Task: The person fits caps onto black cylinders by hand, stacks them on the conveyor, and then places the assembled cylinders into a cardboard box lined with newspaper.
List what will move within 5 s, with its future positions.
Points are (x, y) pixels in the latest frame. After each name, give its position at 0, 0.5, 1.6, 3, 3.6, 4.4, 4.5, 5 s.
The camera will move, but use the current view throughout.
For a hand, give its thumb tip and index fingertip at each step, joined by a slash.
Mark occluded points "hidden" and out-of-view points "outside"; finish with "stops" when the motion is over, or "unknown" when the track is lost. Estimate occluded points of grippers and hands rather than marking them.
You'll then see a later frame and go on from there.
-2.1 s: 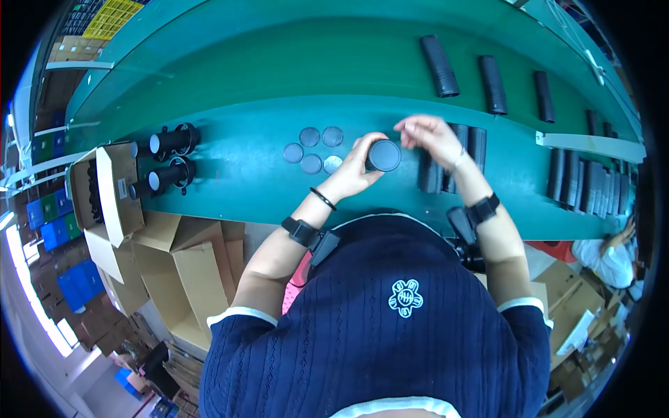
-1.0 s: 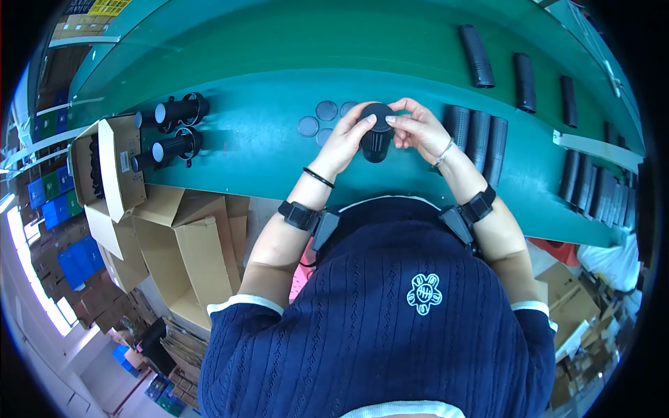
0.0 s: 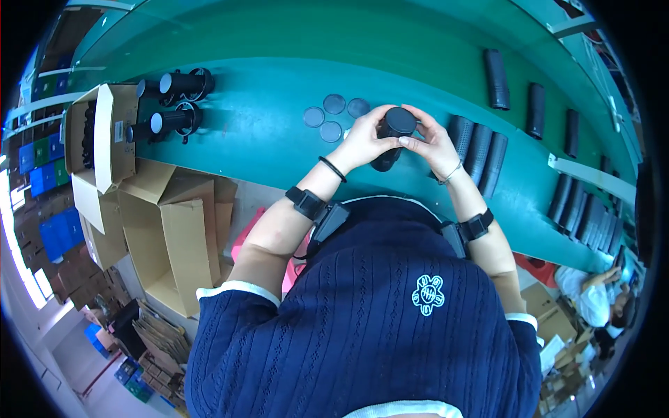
black cylinder: (391, 141) (395, 149) (241, 158) (288, 155) (369, 157) (396, 150) stops
round black cap: (399, 120) (370, 108) hidden (334, 114) (428, 125) (420, 148) (412, 149) (411, 150)
left hand: (403, 144)/(401, 111) (408, 159)/(410, 125) (249, 151)/(239, 141) (304, 151)/(311, 120) (389, 166)/(390, 128) (406, 172)/(407, 131) (409, 173)/(410, 132) (415, 167)/(415, 137)
right hand: (403, 140)/(403, 109) (416, 144)/(416, 100) (278, 92)/(263, 81) (346, 128)/(333, 96) (433, 137)/(424, 107) (420, 166)/(418, 132) (415, 167)/(413, 133) (414, 168)/(414, 140)

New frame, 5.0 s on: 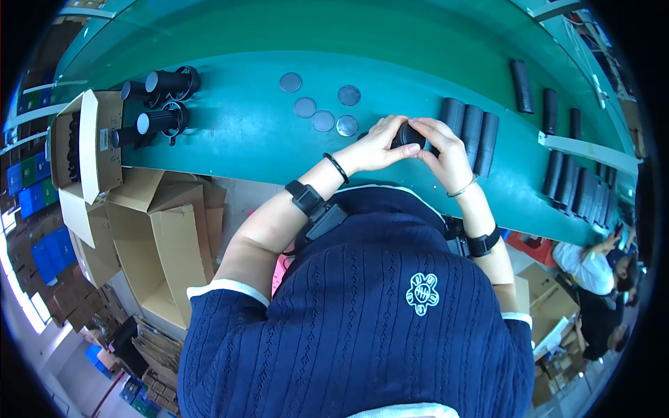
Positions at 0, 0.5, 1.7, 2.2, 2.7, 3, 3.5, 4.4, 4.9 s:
black cylinder: (397, 137) (404, 135) (428, 139) (495, 43) (510, 49) stops
round black cap: (411, 135) (408, 134) (390, 136) (455, 17) hidden hidden hidden hidden hidden
black cylinder: (450, 119) (450, 119) (450, 119) (450, 119) (459, 135) (444, 141) (426, 130) (423, 52) (461, 31)
left hand: (417, 152)/(412, 122) (414, 147)/(411, 122) (406, 151)/(400, 106) (369, 87)/(376, 86) (380, 114)/(388, 113) (433, 137)/(432, 111) (417, 136)/(418, 104) (370, 86)/(357, 71) (363, 106)/(368, 102)
right hand: (415, 153)/(414, 124) (414, 153)/(410, 124) (394, 135)/(386, 125) (448, 66)/(474, 49) (443, 117)/(459, 105) (432, 142)/(441, 108) (425, 126)/(419, 109) (406, 91)/(423, 62) (459, 86)/(480, 66)

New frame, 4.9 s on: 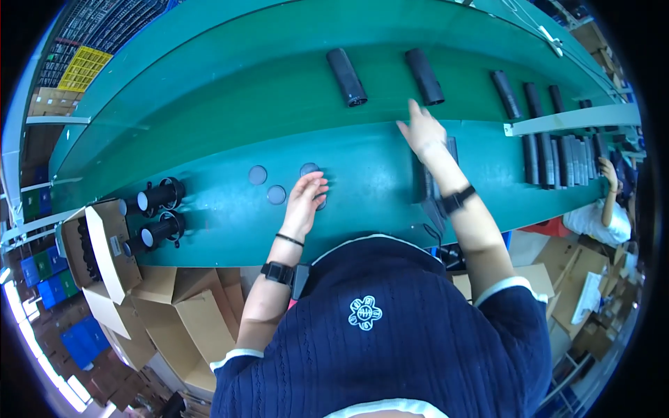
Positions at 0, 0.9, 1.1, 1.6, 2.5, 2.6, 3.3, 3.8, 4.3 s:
black cylinder: (428, 178) (348, 197) (349, 198) (342, 195) (345, 202) (346, 203) (342, 203) (341, 205) (345, 200)
left hand: (317, 182)/(320, 175) (363, 211)/(352, 177) (362, 203)/(354, 174) (332, 189)/(336, 174) (357, 208)/(348, 177) (360, 209)/(352, 178) (351, 215)/(347, 183) (350, 217)/(345, 188) (355, 214)/(347, 182)
right hand: (399, 124)/(413, 95) (366, 187)/(355, 173) (367, 190)/(356, 174) (351, 207)/(348, 171) (354, 209)/(347, 175) (356, 210)/(349, 175) (355, 218)/(348, 183) (350, 218)/(347, 187) (355, 219)/(352, 175)

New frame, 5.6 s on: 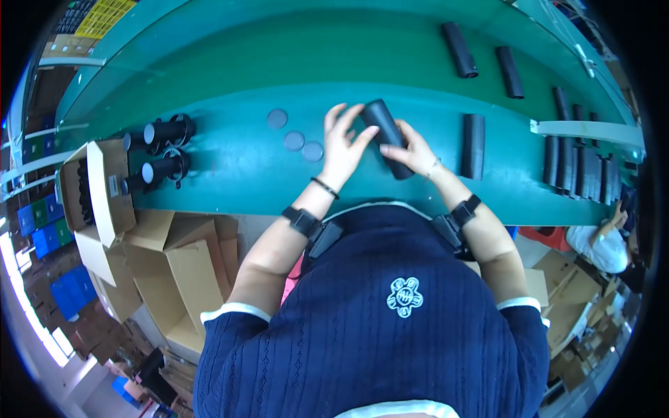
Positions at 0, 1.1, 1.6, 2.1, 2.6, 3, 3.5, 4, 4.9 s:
black cylinder: (388, 139) (426, 44) stops
black cylinder: (473, 146) (400, 144) (382, 147) (373, 140) (348, 44) (365, 36) stops
bunch of black cylinders: hidden hidden hidden hidden hidden hidden (463, 309) (463, 309) (446, 270)
left hand: (373, 130)/(360, 108) (408, 163)/(403, 126) (389, 166)/(383, 129) (382, 147)/(376, 124) (289, 131)/(287, 124) (320, 126)/(324, 122) (444, 203)/(443, 206) (484, 326)/(480, 322) (436, 270)/(424, 262)
right hand: (382, 152)/(390, 121) (411, 170)/(411, 130) (405, 143)/(396, 133) (386, 137)/(375, 124) (350, 71)/(362, 46) (376, 99)/(382, 80) (465, 355)/(471, 350) (504, 370)/(506, 363) (471, 297)/(470, 297)

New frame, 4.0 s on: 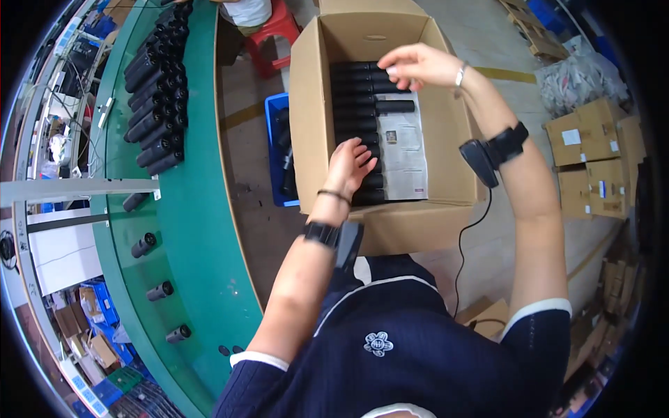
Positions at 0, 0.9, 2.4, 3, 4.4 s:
bunch of black cylinders: (362, 167) (358, 166) (380, 152) (383, 151) (366, 130)
left hand: (355, 143)/(359, 143) (352, 191)/(350, 205) (360, 160)/(362, 168) (366, 150)/(369, 154) (355, 132)/(339, 124)
right hand: (392, 74)/(386, 70) (378, 121)/(382, 118) (363, 133)/(359, 124) (389, 135)/(382, 141) (390, 114)/(373, 119)

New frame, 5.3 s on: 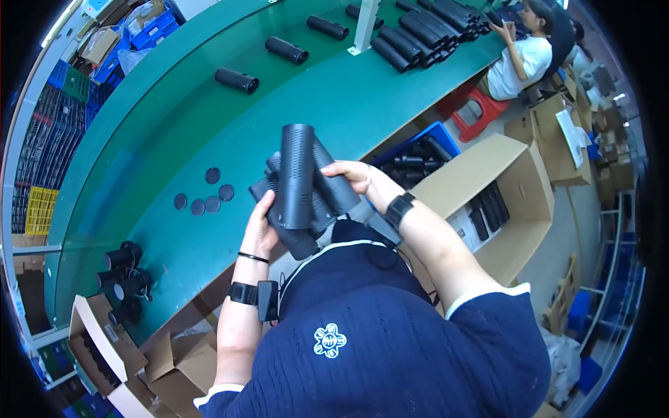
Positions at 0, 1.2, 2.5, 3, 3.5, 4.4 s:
bunch of black cylinders: (301, 190) (255, 153) (239, 146) (233, 154) stops
black cylinder: hidden hidden (212, 186) (207, 201) (212, 204) (214, 200)
left hand: (271, 189)/(285, 186) (230, 181)/(229, 175) (223, 189)/(206, 174) (206, 197)/(199, 184) (198, 196)/(203, 187) (222, 192)/(207, 185)
right hand: (323, 170)/(308, 173) (278, 146)/(279, 128) (229, 172)/(219, 154) (213, 177)/(208, 175) (204, 184)/(199, 188) (208, 182)/(203, 184)

